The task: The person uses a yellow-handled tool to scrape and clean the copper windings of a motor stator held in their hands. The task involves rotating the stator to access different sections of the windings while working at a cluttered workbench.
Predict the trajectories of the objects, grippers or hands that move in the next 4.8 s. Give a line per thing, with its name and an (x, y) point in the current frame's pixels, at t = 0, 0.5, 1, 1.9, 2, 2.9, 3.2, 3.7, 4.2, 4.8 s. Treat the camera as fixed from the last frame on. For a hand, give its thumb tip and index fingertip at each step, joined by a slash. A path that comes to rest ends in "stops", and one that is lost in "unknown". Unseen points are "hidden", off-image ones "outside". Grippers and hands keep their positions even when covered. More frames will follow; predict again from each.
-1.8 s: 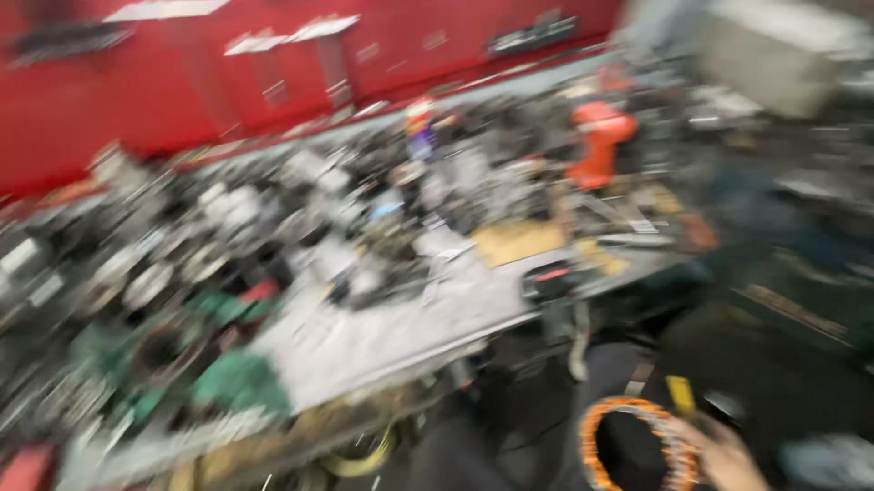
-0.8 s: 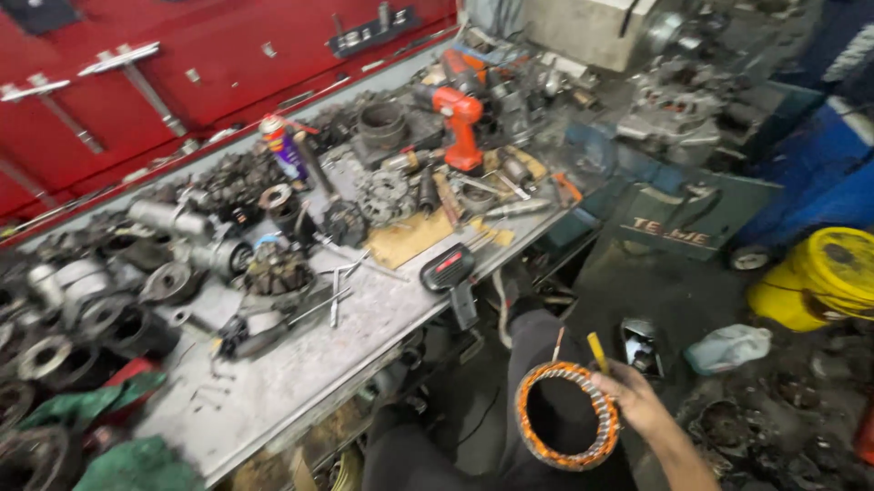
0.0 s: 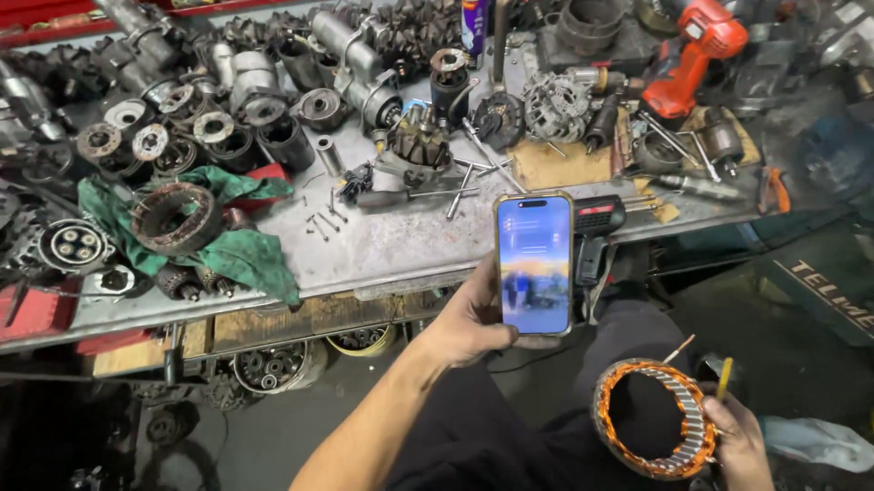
copper-wound motor stator: (653, 417) (666, 418) (682, 422) (688, 420) (689, 419) (688, 416) (689, 416) (689, 417) (691, 425) (688, 417)
yellow scraping tool: (724, 379) (738, 382) (756, 388) (762, 387) stops
smartphone: (534, 265) (522, 263) (509, 262) (496, 265) (494, 266) (488, 262) (487, 262) (481, 260) (473, 266) (437, 310)
left hand: (507, 341)/(525, 247) (493, 338)/(514, 240) (489, 288)/(498, 239) (494, 313)/(487, 243) (504, 318)/(489, 247) (473, 306)/(478, 242) (472, 292)/(476, 240) (475, 285)/(475, 245) (479, 299)/(467, 254) (425, 299)/(459, 292)
right hand: (712, 402)/(696, 391) (728, 404)/(704, 396) (744, 416)/(716, 392) (749, 415)/(721, 388) (751, 417)/(726, 391) (753, 413)/(722, 383) (753, 409)/(717, 381) (753, 411)/(721, 380) (752, 416)/(720, 389) (757, 407)/(734, 390)

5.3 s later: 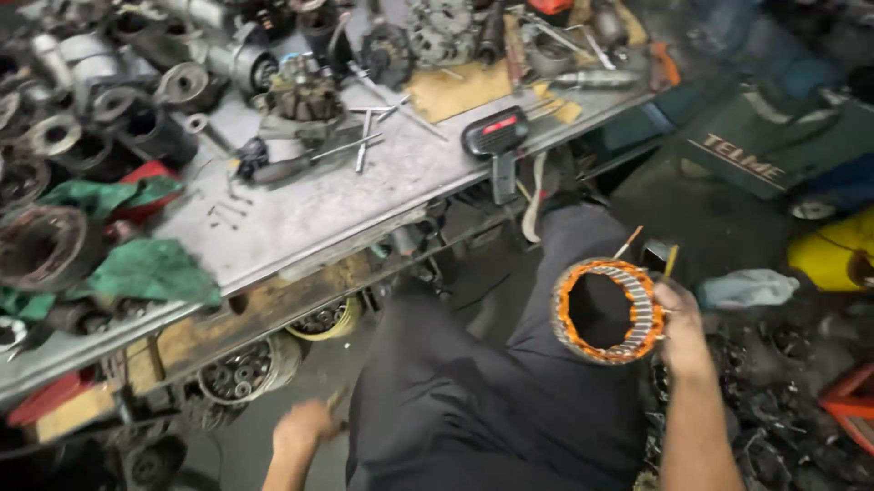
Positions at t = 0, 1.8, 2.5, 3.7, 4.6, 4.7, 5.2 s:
copper-wound motor stator: (608, 311) (597, 322) (616, 336) (624, 349) (624, 352) (621, 355) (606, 348)
yellow scraping tool: (669, 263) (663, 277) (676, 295) (659, 286) (687, 267) (658, 293) (699, 280)
left hand: (340, 424)/(337, 401) (366, 420)/(358, 403) (643, 278)/(655, 268) (635, 287)/(629, 287) (637, 295)/(632, 295) (637, 295)/(632, 295) (625, 286)/(645, 272)
right hand: (662, 293)/(649, 288) (648, 298)/(632, 299) (663, 320)/(641, 301) (687, 289)/(714, 308) (695, 295)/(714, 308) (687, 300)/(710, 314) (704, 304)/(703, 297)

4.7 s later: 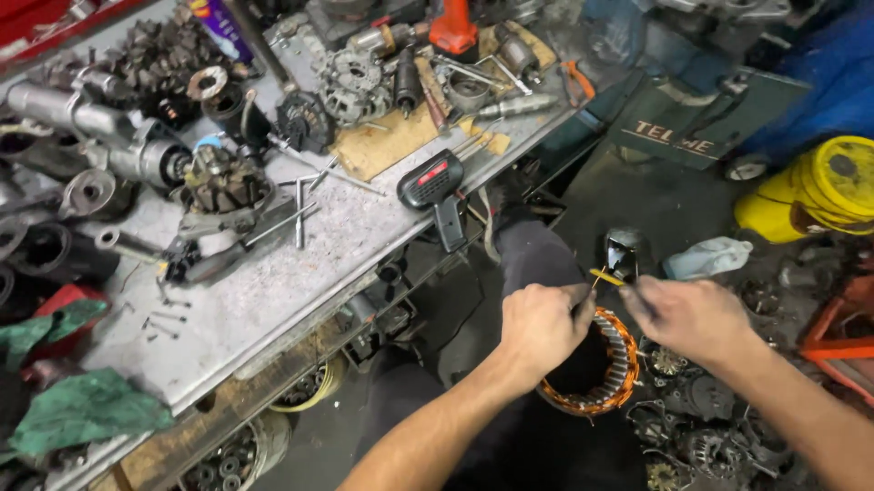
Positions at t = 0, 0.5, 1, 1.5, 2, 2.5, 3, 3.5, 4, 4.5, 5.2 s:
copper-wound motor stator: (587, 360) (574, 353) (582, 350) (583, 353) (580, 355) (580, 353) (581, 355) (579, 355) (576, 355) (571, 346) (559, 312)
yellow scraping tool: (612, 281) (643, 262) (604, 275) (627, 280) (618, 266) (636, 238) (614, 280) (609, 271) (619, 236) (592, 254) (591, 268)
left hand: (586, 297)/(584, 296) (575, 288)/(591, 269) (587, 285)/(587, 281) (586, 286)/(587, 280) (585, 289)/(587, 283) (583, 288)/(585, 283) (587, 288)/(587, 284) (580, 288)/(585, 282) (575, 291)/(581, 284) (572, 285)/(576, 279) (562, 275)/(559, 259)
right hand: (639, 282)/(663, 289) (653, 285)/(651, 278) (628, 279)/(663, 289) (632, 269)/(672, 283) (631, 266)/(670, 278) (641, 270)/(678, 276) (631, 278)/(667, 278) (623, 272)/(655, 278) (634, 256)/(659, 260) (613, 264)/(636, 268) (596, 284)/(588, 285)

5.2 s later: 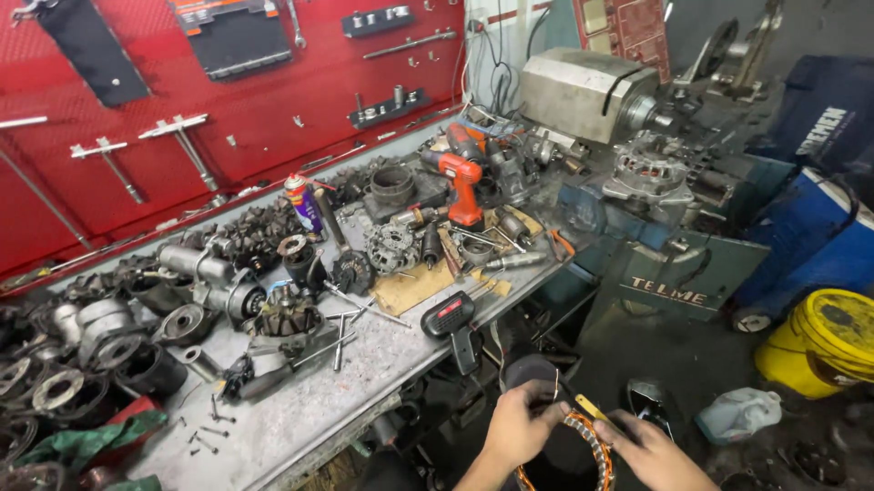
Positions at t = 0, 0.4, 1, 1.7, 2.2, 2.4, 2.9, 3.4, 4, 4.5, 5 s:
copper-wound motor stator: (564, 453) (557, 452) (557, 472) (560, 487) (561, 480) (563, 482) (565, 488) (575, 490) (573, 481) (567, 488) (575, 486)
yellow scraping tool: (595, 412) (615, 413) (624, 462) (594, 376) (602, 378) (607, 378) (597, 412) (621, 410) (614, 388) (604, 420) (600, 413)
left hand: (561, 412)/(557, 398) (550, 407)/(551, 385) (559, 398)/(570, 402) (563, 410)/(573, 414) (564, 410)/(575, 413) (567, 414)/(577, 417) (572, 416)/(582, 412) (585, 424)/(589, 417) (579, 415)/(582, 411) stops
right hand: (602, 428)/(598, 432) (615, 438)/(615, 455) (647, 465)/(633, 478) (613, 391)/(647, 398) (610, 386)/(645, 393) (612, 398)/(651, 403) (616, 400)/(651, 406) (632, 403)/(671, 410) (628, 404)/(667, 415) (633, 416)/(668, 416) (619, 416)/(661, 418)

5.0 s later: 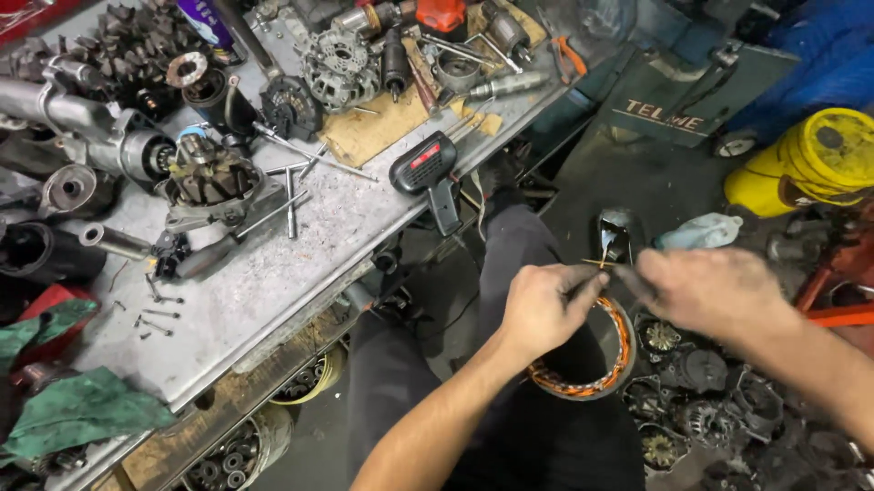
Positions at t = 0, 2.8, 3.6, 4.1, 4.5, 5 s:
copper-wound motor stator: (580, 346) (568, 317) (561, 336) (554, 340) (544, 343) (544, 339)
yellow scraping tool: (606, 265) hidden (585, 251) (586, 249) (567, 258) (576, 265)
left hand: (596, 279)/(598, 274) (563, 247)/(565, 245) (573, 271)/(574, 266) (563, 274)/(566, 272) (552, 276)/(558, 272) (550, 271)/(555, 264)
right hand: (628, 269)/(676, 270) (725, 296)/(590, 272) (610, 259)/(650, 264) (614, 256)/(628, 265) (591, 257)/(619, 266) (586, 260)/(622, 256)

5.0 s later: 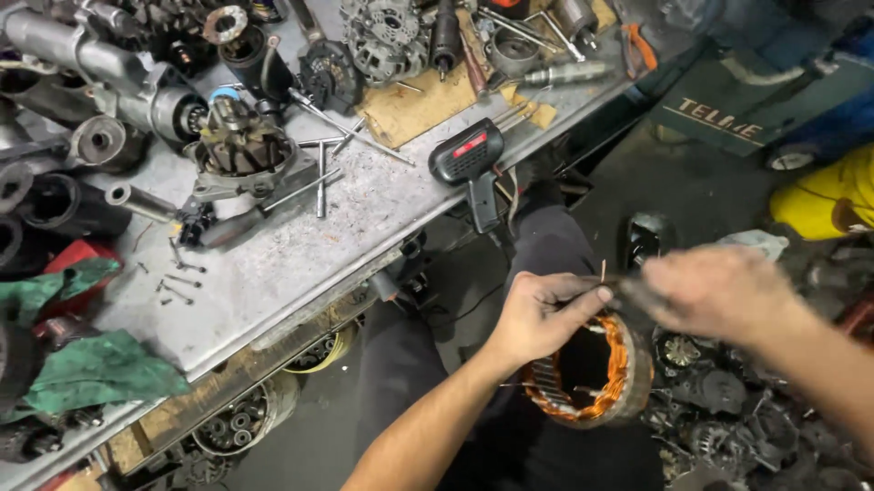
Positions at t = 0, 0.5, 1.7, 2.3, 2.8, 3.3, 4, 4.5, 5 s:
copper-wound motor stator: (586, 370) (587, 365) (590, 368) (580, 360) (561, 354) (553, 351) (566, 341) (565, 344) (526, 322)
yellow scraping tool: (620, 284) (649, 260) (652, 260) (654, 224) (624, 362) (593, 399) (607, 327) (616, 277) (654, 235)
left hand: (602, 296)/(607, 288) (605, 294)/(606, 289) (610, 300)/(612, 292) (597, 289)/(607, 283) (574, 283)/(584, 277) (575, 284)/(583, 267) (579, 296)/(562, 282) (565, 293)/(560, 284) (586, 305)/(571, 317)
right hand: (633, 280)/(674, 281) (659, 261)/(710, 260) (660, 262)/(713, 269) (679, 232)/(704, 247) (605, 406)/(619, 323) (601, 363)/(607, 364) (559, 365)/(586, 336) (635, 306)/(640, 306) (676, 257)/(712, 288)

